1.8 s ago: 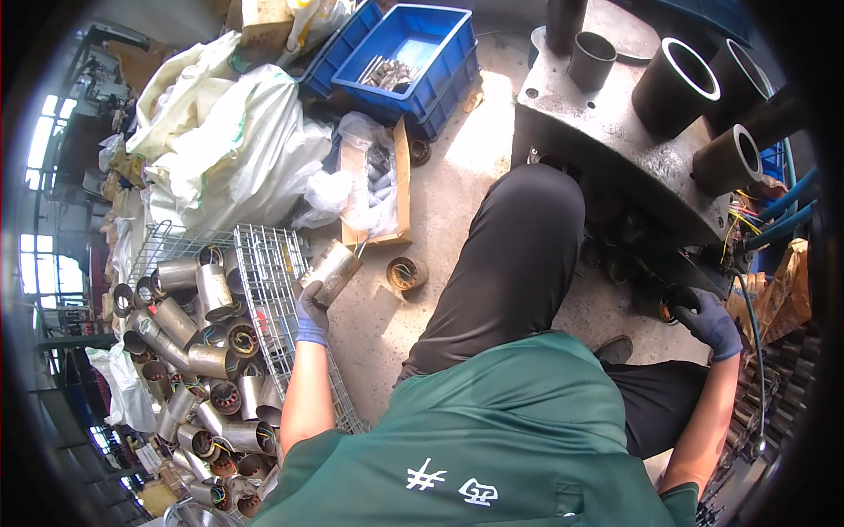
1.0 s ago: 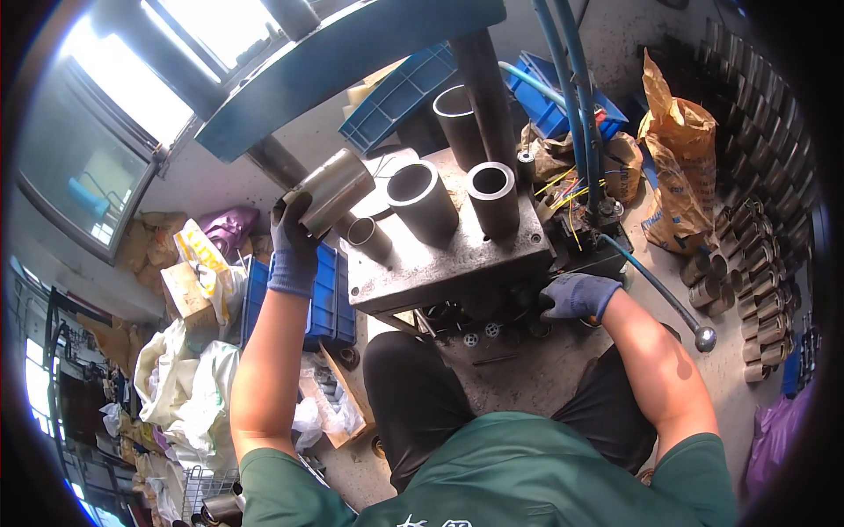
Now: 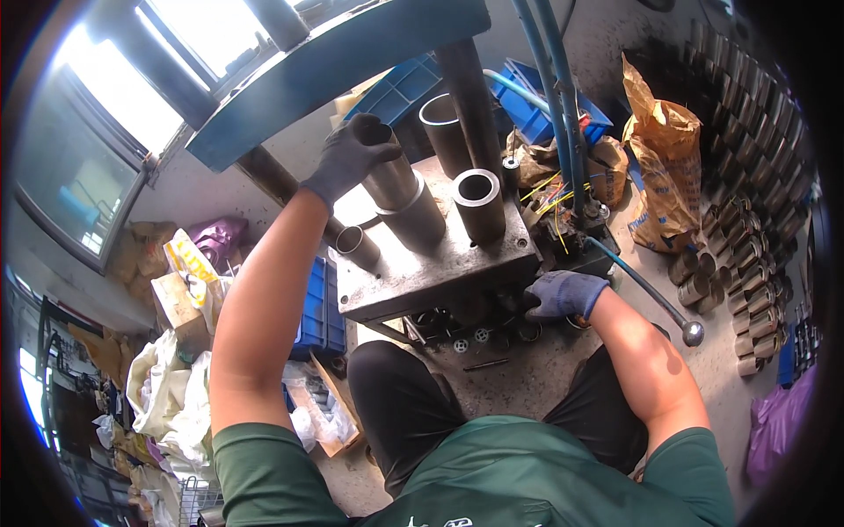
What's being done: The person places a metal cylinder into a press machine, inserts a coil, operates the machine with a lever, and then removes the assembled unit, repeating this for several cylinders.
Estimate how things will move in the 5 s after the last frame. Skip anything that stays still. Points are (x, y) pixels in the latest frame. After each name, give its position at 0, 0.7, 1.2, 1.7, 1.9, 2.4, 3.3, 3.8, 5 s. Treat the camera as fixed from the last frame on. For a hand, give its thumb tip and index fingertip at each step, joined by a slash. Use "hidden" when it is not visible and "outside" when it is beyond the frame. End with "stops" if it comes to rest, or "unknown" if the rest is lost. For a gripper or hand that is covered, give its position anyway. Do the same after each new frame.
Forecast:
thick-walled steel pressing sleeve: (479, 204) (479, 204) (479, 204) (479, 204) (479, 204) (479, 204) (479, 204) (496, 205) (360, 106)
blue press lever with ball knob: (644, 283) (644, 283) (629, 268) (629, 196) (633, 192) (634, 195) (616, 263) (651, 277) hidden
left hand: (396, 148)/(381, 126) (384, 139)/(374, 127) (409, 146)/(386, 121) (407, 148)/(387, 120) (419, 135)/(397, 123) (417, 129)/(389, 113) (500, 327)/(505, 310) (507, 336)/(511, 315) (523, 341)/(525, 323)
right hand: (530, 316)/(532, 300) (542, 343)/(541, 323) (659, 317)/(660, 288) (637, 100)/(634, 83) (637, 89)/(634, 78) (638, 101)/(627, 79) (610, 328)/(609, 286) (490, 217)/(514, 175) (352, 101)/(374, 61)

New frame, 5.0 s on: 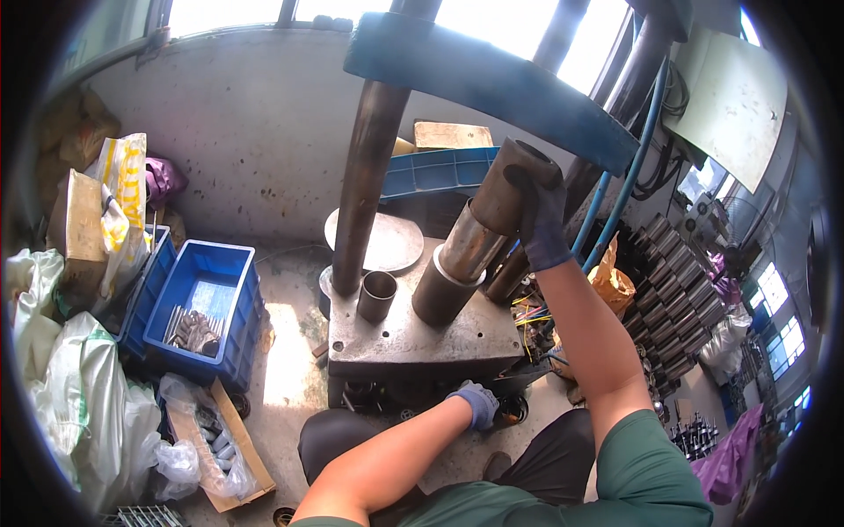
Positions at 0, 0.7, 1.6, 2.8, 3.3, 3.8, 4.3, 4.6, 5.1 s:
thick-walled steel pressing sleeve: (514, 184) (501, 200) (489, 209) stops
small thin-walled steel tube: (376, 296) (376, 296) (364, 288) (487, 152) (487, 159) (427, 150) (391, 150) (389, 153) (385, 163)
blue press lever with ball knob: hidden hidden (590, 373) (573, 399) (577, 401) (570, 398) stops
left hand: (488, 425)/(485, 411) (488, 425)/(486, 410) (387, 288)/(358, 271) (498, 178)/(458, 145) (491, 177)/(455, 153) (437, 170)/(415, 154) (395, 169)/(376, 150) (396, 176)/(380, 155) (381, 172)/(369, 154)
right hand: (506, 174)/(525, 155) (490, 217)/(505, 191) (628, 389)/(625, 377) (582, 458)/(597, 453) (590, 452)/(599, 449) (580, 454)/(587, 448) (582, 452)/(585, 449) (582, 451)/(587, 444) (582, 450)/(588, 439)

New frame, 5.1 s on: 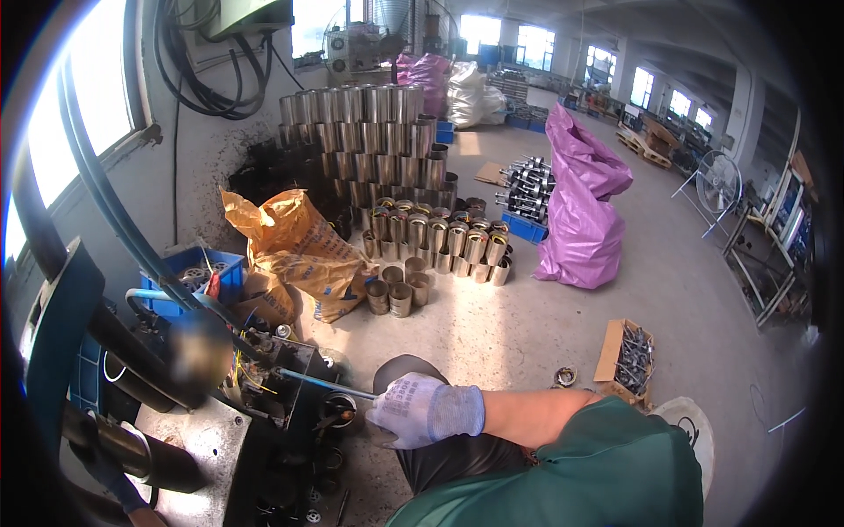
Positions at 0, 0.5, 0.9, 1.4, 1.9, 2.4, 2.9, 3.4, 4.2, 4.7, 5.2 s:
small thin-walled steel tube: (74, 422) (77, 418) (72, 421) (90, 427) (85, 426) (86, 424) (89, 427) (92, 428) (92, 425) (85, 433) (81, 426)
blue press lever with ball knob: (328, 385) (324, 386) (321, 387) (316, 382) (310, 387) (316, 386) (308, 390) (315, 387) (246, 365) (234, 336) (242, 337)
left hand: (81, 430)/(69, 425) (84, 428)/(73, 424) (81, 435)/(71, 422) (95, 429)/(82, 425) (95, 418)/(75, 420) (93, 416)/(75, 418) (94, 417)/(75, 419) (95, 418)/(77, 420) (92, 417)/(76, 419) (105, 441)/(74, 436) (86, 410)/(80, 405)
right hand: (381, 442)/(377, 419) (195, 310)/(181, 257) (387, 442)/(378, 421) (376, 430)/(372, 409) (391, 422)/(382, 402) (397, 421)/(386, 402) (385, 419)/(370, 400) (400, 423)/(380, 403) (214, 296)/(192, 271) (159, 283)/(165, 252) (182, 260)/(185, 246)

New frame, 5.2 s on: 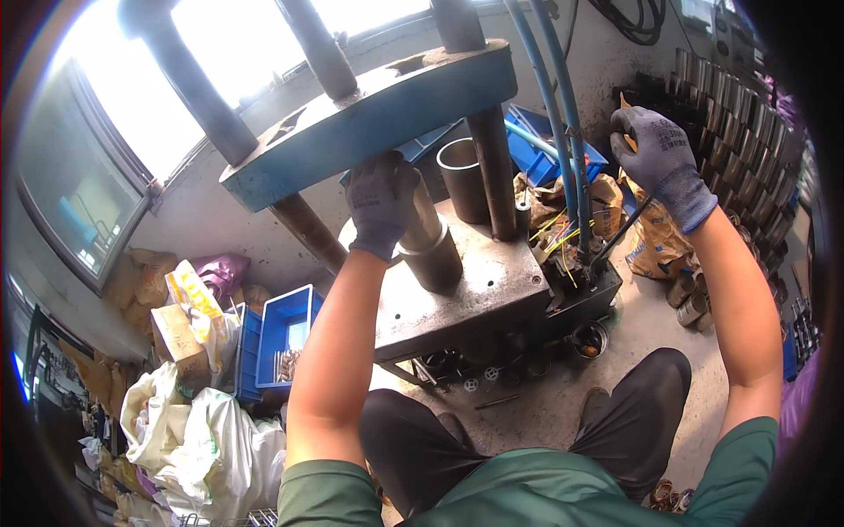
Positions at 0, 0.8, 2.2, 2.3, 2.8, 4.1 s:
shiny steel motor housing cylinder: (419, 220) (419, 220) (419, 220) (419, 220) (443, 206) (508, 249)
small thin-walled steel tube: (385, 175) (367, 171) (351, 287) (357, 283) (365, 289) (365, 289)
dark cylindrical support die: (435, 261) (435, 261) (435, 261) (435, 261) (437, 259) (446, 274)
blue press lever with ball knob: (625, 229) (629, 228) hidden hidden hidden (618, 325)
left hand: (408, 168)/(400, 161) (396, 168)/(391, 162) (385, 277)/(382, 270) (390, 275)/(386, 267) (410, 244)/(404, 235) (401, 264)/(399, 256)
right hand: (618, 133)/(622, 124) (619, 139)/(625, 133) (531, 241)/(517, 205) (505, 223)/(492, 188) (434, 175)/(427, 156) (536, 254)/(532, 241)

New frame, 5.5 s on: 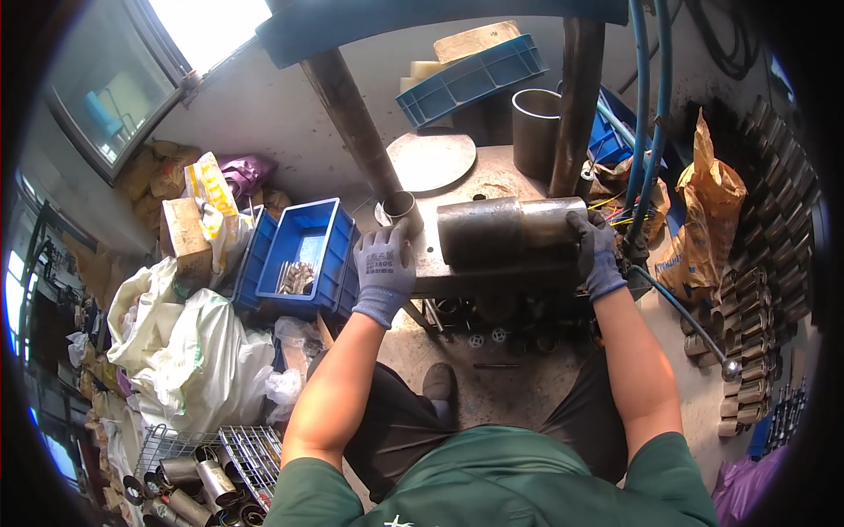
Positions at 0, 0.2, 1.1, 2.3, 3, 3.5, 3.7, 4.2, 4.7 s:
shiny steel motor housing cylinder: (551, 223) (551, 226) (455, 200) (564, 157) (601, 204) (598, 278) (596, 293) (590, 295) (550, 287)
dark cylindrical support die: (480, 232) (477, 233) (486, 255) (532, 220) (508, 227) stops
left hand: (407, 247)/(404, 221) (446, 252)/(430, 225) (513, 283)/(503, 282) (533, 264)/(540, 262) (539, 309)/(533, 291) (533, 297)/(545, 290) (538, 305)/(551, 296) (541, 315)/(550, 293) (548, 321)/(534, 275)
right hand: (570, 214)/(573, 211) (572, 219)/(574, 217) (486, 185)/(487, 157) (602, 192)/(619, 164) (595, 231)/(612, 198) (626, 279)/(588, 271) (634, 280)/(582, 278) (614, 294)/(577, 289) (583, 325)/(590, 289)

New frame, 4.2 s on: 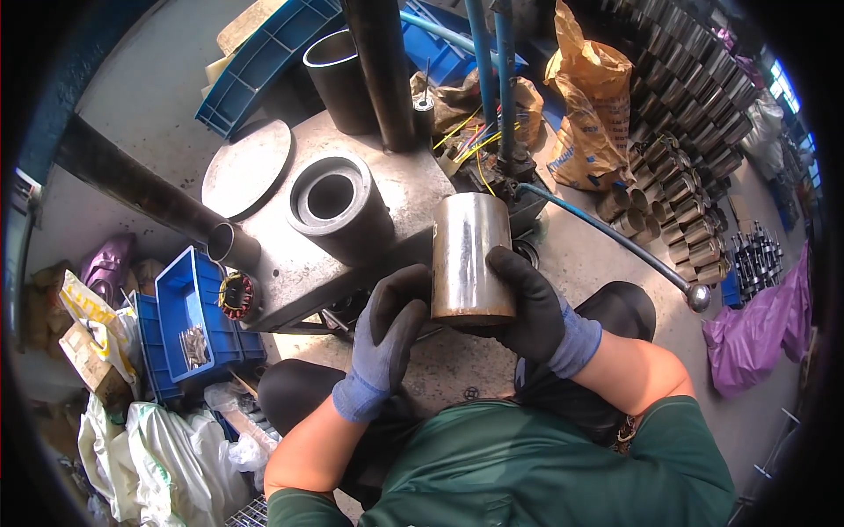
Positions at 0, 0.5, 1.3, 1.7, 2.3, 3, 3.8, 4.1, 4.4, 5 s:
shiny steel motor housing cylinder: (472, 260) (419, 264) (434, 299) (451, 308) (411, 312) hidden hidden hidden hidden hidden
dark cylindrical support die: (342, 213) (342, 213) (342, 213) (342, 213) (342, 213) (342, 213) (342, 213) (348, 212) (339, 214) (363, 200)
left hand: (420, 308)/(422, 272) (430, 315)/(397, 256) (358, 329)/(430, 280) (401, 357)/(438, 281) (437, 380)/(393, 272) unknown
right hand: (503, 251)/(455, 254) (476, 305)/(472, 247) (492, 298)/(487, 220) (475, 338)/(486, 219) (440, 371)/(438, 254) (469, 201)/(462, 181) (458, 220)/(446, 208) (388, 186)/(368, 154) (291, 221)/(289, 163) (340, 183)/(335, 127)

